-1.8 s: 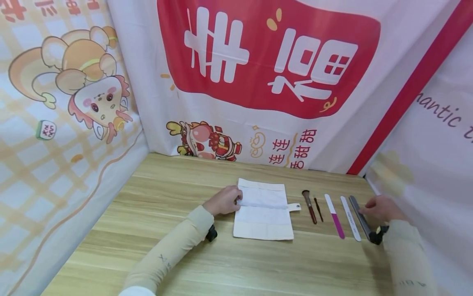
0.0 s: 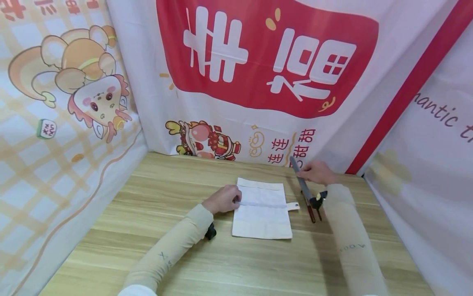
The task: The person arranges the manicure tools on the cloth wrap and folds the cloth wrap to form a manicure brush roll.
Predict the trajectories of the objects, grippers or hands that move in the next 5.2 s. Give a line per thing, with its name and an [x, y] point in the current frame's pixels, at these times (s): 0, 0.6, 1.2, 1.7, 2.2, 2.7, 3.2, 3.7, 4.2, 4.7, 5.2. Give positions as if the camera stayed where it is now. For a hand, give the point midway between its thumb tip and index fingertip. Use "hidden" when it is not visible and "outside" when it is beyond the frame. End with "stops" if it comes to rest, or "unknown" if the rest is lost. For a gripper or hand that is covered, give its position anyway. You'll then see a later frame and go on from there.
gray nail file: [302, 181] [256, 170] [247, 176] [244, 182] [241, 196] [242, 196] [241, 198] [242, 202] [243, 204] [241, 214] [241, 214]
left hand: [235, 203] [235, 203] [236, 202] [236, 201] [237, 200] [235, 216] [235, 223] [235, 222] [236, 221] [235, 220] [244, 204]
right hand: [296, 177] [252, 168] [245, 173] [242, 181] [240, 193] [242, 178] [237, 180] [237, 185] [238, 191] [242, 191] [293, 194]

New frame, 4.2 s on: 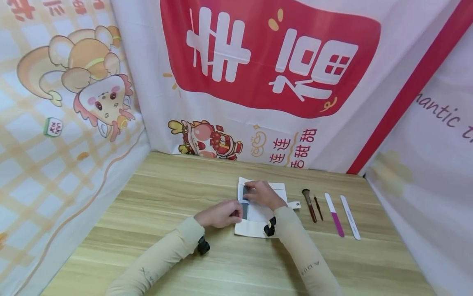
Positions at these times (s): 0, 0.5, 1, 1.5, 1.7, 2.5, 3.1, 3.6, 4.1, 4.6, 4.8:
gray nail file: [245, 202] [244, 212] stops
pink and white nail file: [334, 214] [334, 214] [334, 214] [334, 214] [334, 214] [332, 212] [311, 188] [271, 178] [257, 180] [256, 188] [256, 191]
left hand: [238, 220] [237, 218] [246, 203] stops
right hand: [240, 190] [244, 190] [295, 193] [327, 209] [327, 212] [328, 212] [305, 185] [267, 178] [253, 179] [255, 187] [254, 190]

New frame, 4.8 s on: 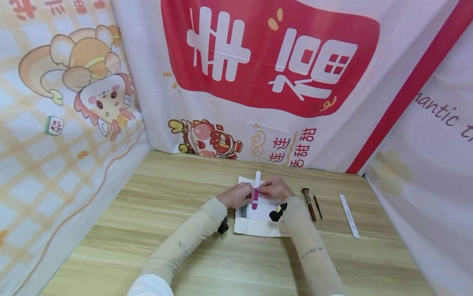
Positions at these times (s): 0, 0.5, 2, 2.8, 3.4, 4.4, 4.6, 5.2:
pink and white nail file: [256, 190] [256, 192] [256, 202] [256, 203] [256, 212] stops
left hand: [249, 201] [248, 212] [248, 220] [248, 219] [248, 219] [258, 201] stops
right hand: [254, 189] [257, 181] [250, 188] [249, 188] [249, 194] [332, 200] [340, 206] [344, 210]

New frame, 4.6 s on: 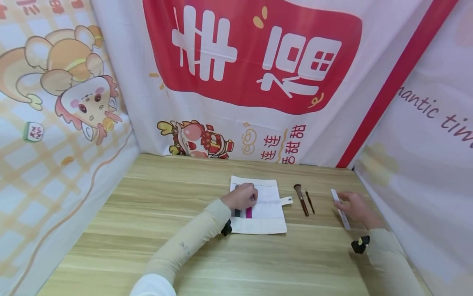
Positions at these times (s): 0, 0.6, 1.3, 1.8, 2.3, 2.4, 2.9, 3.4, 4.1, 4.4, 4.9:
white nail file: [341, 209] [340, 208] [337, 205] [308, 184] [268, 173] [264, 172] [259, 175] [258, 181] [256, 194] stops
left hand: [252, 201] [251, 202] [251, 202] [250, 201] [249, 202] [249, 201] [250, 201] [250, 200] [249, 199] [249, 207] [250, 218]
right hand: [331, 200] [335, 205] [333, 206] [304, 183] [265, 172] [262, 172] [257, 174] [255, 179] [255, 191] [256, 182] [251, 179]

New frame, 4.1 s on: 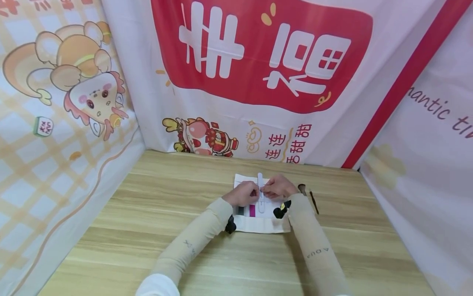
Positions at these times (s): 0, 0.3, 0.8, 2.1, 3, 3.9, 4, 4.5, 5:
white nail file: [261, 192] [261, 192] [260, 193] [262, 197] [262, 197] [262, 198] [261, 198] [263, 207] [263, 207]
left hand: [253, 197] [253, 205] [254, 217] [253, 216] [253, 215] [254, 215] [253, 215] [254, 214] [260, 199]
right hand: [259, 190] [260, 181] [255, 178] [256, 184] [255, 181] [256, 189] [256, 189] [267, 183] [309, 187]

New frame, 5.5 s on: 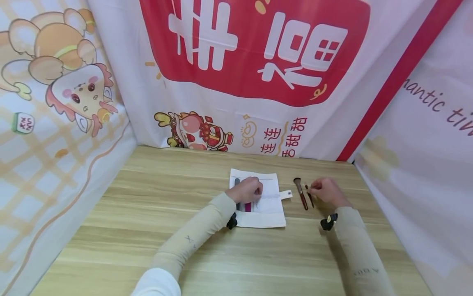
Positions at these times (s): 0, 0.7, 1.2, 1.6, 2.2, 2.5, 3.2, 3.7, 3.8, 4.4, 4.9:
thin brown brush: [310, 196] [310, 192] [302, 181] [279, 176] [264, 181] [263, 187] [264, 193] [264, 196] [263, 198] [264, 205] [264, 205]
right hand: [305, 190] [306, 191] [298, 178] [274, 173] [260, 176] [260, 183] [263, 185] [262, 187] [261, 189] [284, 176] [297, 188]

